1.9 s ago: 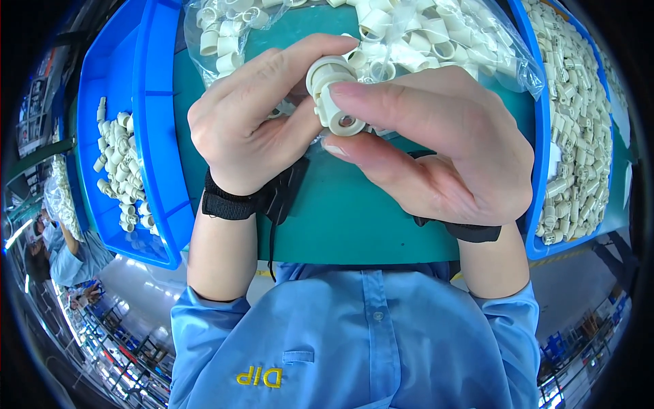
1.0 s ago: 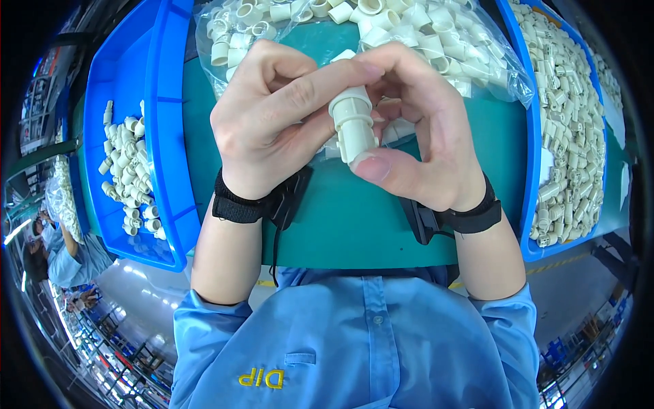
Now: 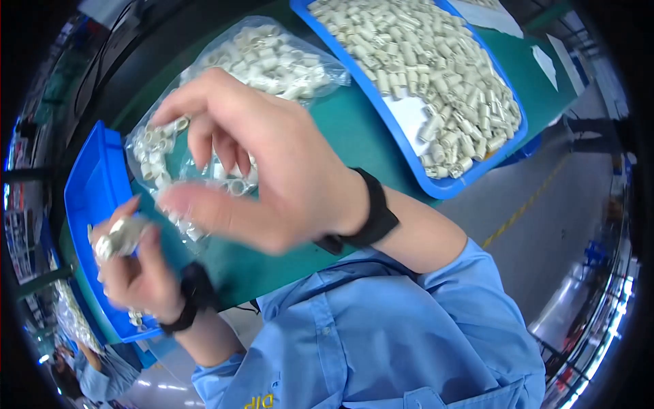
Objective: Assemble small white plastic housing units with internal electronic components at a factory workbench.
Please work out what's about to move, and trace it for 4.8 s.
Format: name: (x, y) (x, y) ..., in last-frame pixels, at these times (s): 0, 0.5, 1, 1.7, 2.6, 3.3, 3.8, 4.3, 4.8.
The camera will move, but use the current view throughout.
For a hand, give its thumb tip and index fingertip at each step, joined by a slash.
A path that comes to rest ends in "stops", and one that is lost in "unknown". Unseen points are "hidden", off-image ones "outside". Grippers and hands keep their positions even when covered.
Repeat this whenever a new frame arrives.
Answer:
white plastic sleeve ring: hidden hidden hidden (168, 161) (190, 152) (194, 161) (197, 160) (194, 157) (187, 155)
left hand: (147, 220)/(132, 208) (129, 255)/(118, 239) (216, 150)/(218, 140) (176, 168)/(165, 148) (195, 167)/(180, 142) (189, 168)/(186, 138) (187, 172)/(190, 140) (190, 171)/(189, 139) (191, 166)/(181, 137)
right hand: (187, 208)/(184, 144) (443, 121)/(431, 110) (433, 137)/(420, 123) (204, 193)/(181, 175) (206, 178)/(186, 163) (206, 182)/(184, 173) (209, 177)/(186, 164) stops

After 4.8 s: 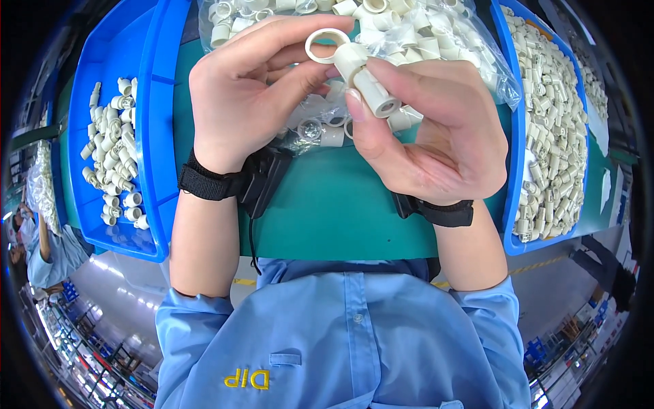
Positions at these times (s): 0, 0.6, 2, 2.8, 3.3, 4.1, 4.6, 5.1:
white plastic socket body: (365, 80) (352, 76) (320, 68) (345, 66) (93, 164) (151, 10) stops
white plastic sleeve ring: (326, 46) (330, 56) (318, 58) (330, 67) (108, 155) (148, 12) stops
white plastic socket body: hidden hidden hidden hidden hidden hidden (372, 68) (390, 87)
left hand: (321, 63)/(337, 20) (323, 66)/(345, 24) (338, 65)/(345, 25) (339, 91)/(356, 49) (116, 177)/(83, 140) (323, 59)/(338, 50) (302, 52)/(310, 40) (364, 100)/(371, 71)
right hand: (355, 100)/(376, 62) (351, 94)/(368, 56) (376, 84)/(353, 53) (373, 42)/(316, 79) (498, 209)/(514, 153) (550, 166)/(561, 153) (368, 95)/(368, 54) (383, 104)/(390, 72)

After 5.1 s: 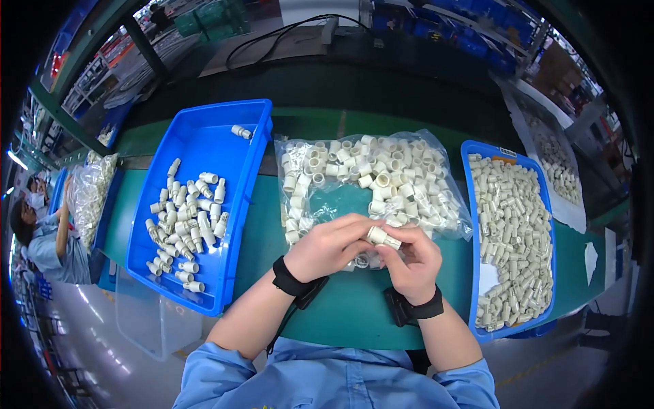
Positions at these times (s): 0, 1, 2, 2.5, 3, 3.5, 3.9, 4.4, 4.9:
white plastic socket body: (384, 238) (383, 252) (374, 256) (371, 252) (372, 246) (376, 243) (374, 245) stops
left hand: (370, 245)/(375, 229) (359, 245)/(371, 229) (359, 241)/(375, 225) (350, 238)/(373, 226) (348, 235)/(373, 224) (350, 234)/(374, 223) (352, 237)/(374, 223) (360, 241)/(379, 225) (367, 247)/(383, 232)
right hand: (379, 248)/(385, 230) (381, 261)/(391, 248) (368, 265)/(382, 253) (371, 259)/(375, 247) (375, 252)/(375, 242) (376, 248)/(381, 240) (372, 248)/(377, 240) (383, 256)/(384, 229) (382, 249)/(363, 252)

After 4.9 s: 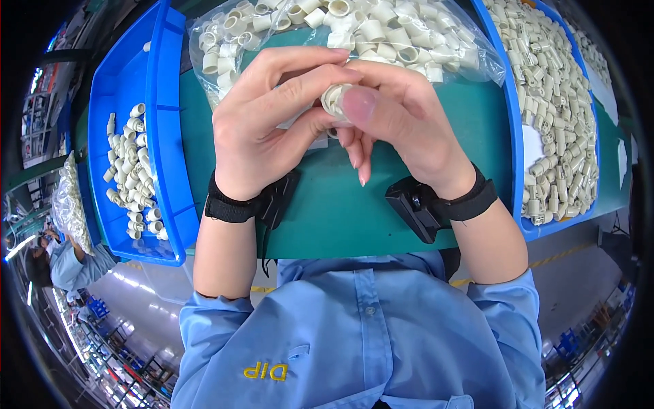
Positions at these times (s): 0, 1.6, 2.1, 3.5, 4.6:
white plastic socket body: hidden hidden hidden (364, 72) (341, 110)
white plastic sleeve ring: hidden hidden hidden (268, 57) (315, 91)
left hand: (334, 103)/(350, 70) (144, 191)/(122, 172) (269, 108)/(274, 96) (287, 76)/(277, 64) (320, 97)/(302, 64)
right hand: (341, 96)/(322, 112) (513, 140)/(504, 122) (529, 126)/(530, 107) (371, 63)/(367, 54) (342, 132)/(347, 96)

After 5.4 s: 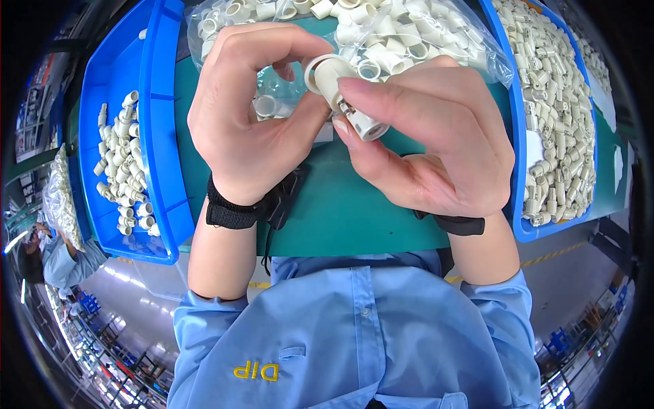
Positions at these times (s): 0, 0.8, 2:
white plastic socket body: (349, 99) (358, 90) (366, 96)
white plastic sleeve ring: (323, 74) (331, 73) (347, 90)
left hand: (328, 85)/(303, 40) (332, 86)/(313, 44) (337, 99)/(345, 54)
right hand: (343, 117)/(351, 87) (351, 109)/(362, 69) (396, 110)/(315, 72)

